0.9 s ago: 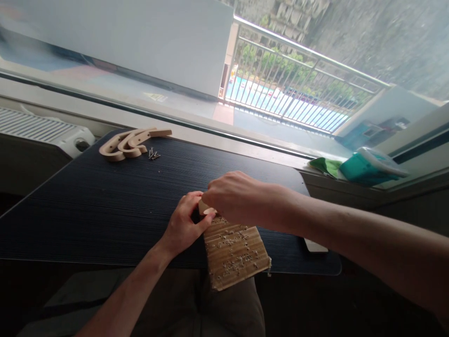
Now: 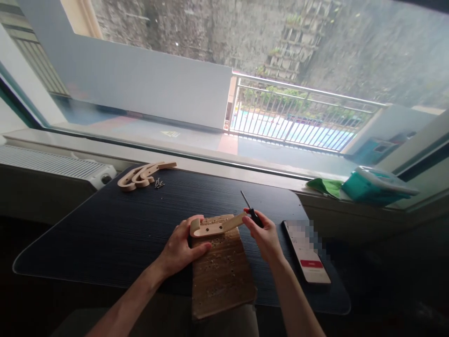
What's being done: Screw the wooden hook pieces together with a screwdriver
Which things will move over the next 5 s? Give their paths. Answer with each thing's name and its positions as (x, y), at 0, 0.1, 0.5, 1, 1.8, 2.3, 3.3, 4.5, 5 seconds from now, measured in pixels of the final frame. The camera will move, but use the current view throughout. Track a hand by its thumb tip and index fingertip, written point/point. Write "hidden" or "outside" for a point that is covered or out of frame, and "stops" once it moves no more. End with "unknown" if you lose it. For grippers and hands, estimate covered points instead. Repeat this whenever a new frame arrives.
black-handled screwdriver: (252, 212) (249, 211) (250, 209) (250, 209) (265, 221) (252, 208) (251, 214) (250, 242) (256, 243)
curved wooden hook: (214, 227) (213, 228) (213, 229) (213, 229) (224, 230) (211, 215) stops
curved wooden hook: (129, 178) (129, 178) (129, 178) (129, 178) (129, 178) (129, 178) (110, 161) (205, 241) (210, 241)
left hand: (206, 243)/(203, 220) (207, 243)/(203, 221) (206, 244)/(200, 215) (207, 244)/(200, 213) (195, 247)/(189, 223) (177, 217)/(178, 208) (114, 179)/(111, 178) (184, 247)/(186, 236) (179, 258)/(186, 241)
right hand: (243, 217)/(242, 213) (241, 216)/(239, 211) (240, 212)/(239, 213) (239, 213)/(238, 213) (259, 226)/(251, 226) (246, 211)/(240, 211) (243, 216)/(241, 217) (237, 239)/(237, 238) (240, 233)/(242, 235)

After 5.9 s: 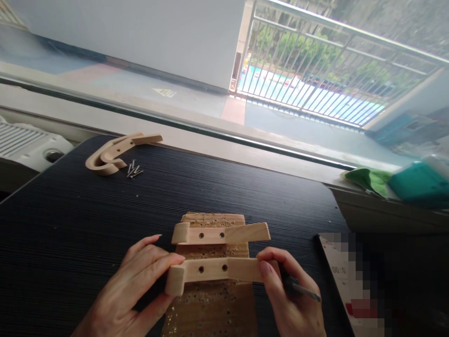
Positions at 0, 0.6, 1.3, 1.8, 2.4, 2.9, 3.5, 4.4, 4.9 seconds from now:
black-handled screwdriver: (296, 286) outside (286, 301) (283, 296) (279, 288) (272, 273) (269, 269) (311, 288) (289, 246)
curved wooden hook: (214, 270) (213, 301) (212, 268) (212, 267) (212, 264) (212, 266) (212, 261) stops
left hand: (171, 286)/(180, 265) (160, 318)/(168, 294) (170, 285)/(179, 261) (174, 283)/(179, 260) (175, 282)/(178, 256) (176, 303)/(178, 265) (178, 298)/(181, 261) (95, 304)/(113, 263) (120, 171)/(116, 163)
right hand: (263, 261)/(258, 265) (269, 291)/(263, 291) (261, 264)/(255, 267) (261, 266)/(255, 267) (260, 264)/(254, 263) (261, 267)/(253, 257) (261, 269)/(253, 251) (297, 275)/(283, 245) (277, 247)/(269, 240)

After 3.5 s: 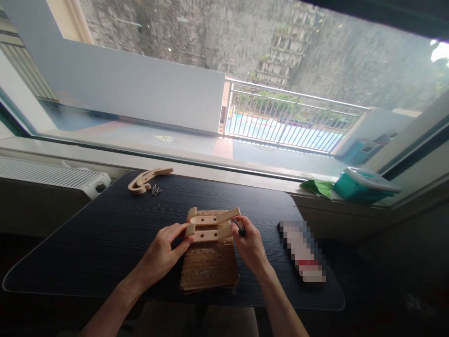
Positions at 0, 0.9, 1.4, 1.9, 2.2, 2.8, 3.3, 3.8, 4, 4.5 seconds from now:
black-handled screwdriver: (240, 228) (259, 231) (258, 227) stops
curved wooden hook: (210, 235) (210, 236) (210, 236) (210, 236) (210, 236) (210, 236) (218, 234) (222, 232) stops
left hand: (193, 237)/(193, 228) (163, 229)/(163, 222) (153, 189)/(150, 185) unknown
right hand: (234, 226)/(232, 223) (248, 220)/(248, 218) (248, 225)/(248, 229) (248, 226)/(246, 230) (247, 227)/(246, 230) (248, 226)/(247, 230) (249, 226)/(247, 231) (249, 227)/(246, 231) (249, 227)/(247, 230) (252, 226)/(251, 226)

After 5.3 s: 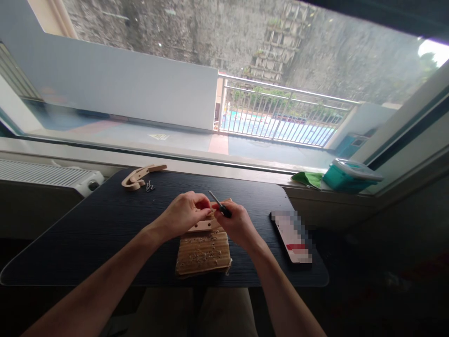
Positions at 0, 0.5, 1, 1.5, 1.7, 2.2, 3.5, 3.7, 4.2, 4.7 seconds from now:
black-handled screwdriver: (222, 207) (213, 209) (215, 207) (226, 201) (231, 199) (215, 210) (208, 223) (208, 223) (210, 224) (239, 212)
left hand: (212, 210)/(210, 211) (209, 210)/(207, 211) (203, 206)/(203, 203) (189, 221)/(189, 222) (189, 219)/(188, 220) (186, 227)/(194, 218) (185, 224)/(192, 215) (185, 224)/(192, 217) (186, 226)/(192, 213) (180, 221)/(184, 205)
right hand: (218, 213)/(211, 209) (210, 213)/(206, 209) (214, 212)/(209, 204) (222, 207)/(218, 205) (227, 204)/(223, 201) (218, 215)/(211, 215) (211, 224)/(209, 229) (212, 222)/(208, 227) (214, 223)/(205, 224) (231, 212)/(232, 206)

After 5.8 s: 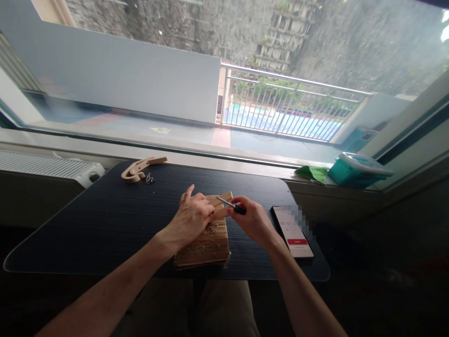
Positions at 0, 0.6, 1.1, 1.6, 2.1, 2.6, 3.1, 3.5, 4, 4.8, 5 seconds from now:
black-handled screwdriver: (235, 208) (233, 212) (225, 211) (218, 207) (214, 206) (213, 201) (214, 203) (212, 202) (209, 200) (208, 203) (207, 203)
left hand: (212, 212)/(213, 219) (209, 212)/(220, 201) (209, 212)/(220, 198) (210, 213)/(220, 196) (208, 213)/(213, 208) (207, 212)/(216, 199) (208, 214)/(212, 211) (209, 214)/(207, 221) stops
right hand: (229, 209)/(230, 205) (237, 215)/(229, 211) (229, 211)/(225, 219) (226, 206)/(221, 212) (220, 204)/(214, 210) (220, 201)/(211, 204) (223, 204)/(219, 212) (220, 201)/(214, 208) (211, 201)/(213, 206) (213, 204)/(209, 205) (213, 201)/(212, 207)

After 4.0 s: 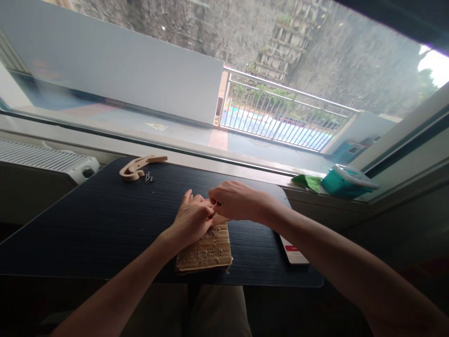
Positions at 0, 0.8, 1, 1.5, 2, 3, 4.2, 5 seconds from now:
curved wooden hook: (218, 219) (218, 219) (218, 219) (219, 219) (219, 219) (217, 220) (203, 221) (216, 221)
left hand: (212, 216)/(212, 222) (212, 217)/(212, 222) (212, 216)/(211, 223) (212, 217)/(210, 224) (212, 217)/(210, 224) (208, 217)/(211, 222) (183, 222)/(186, 216) (211, 217)/(214, 222)

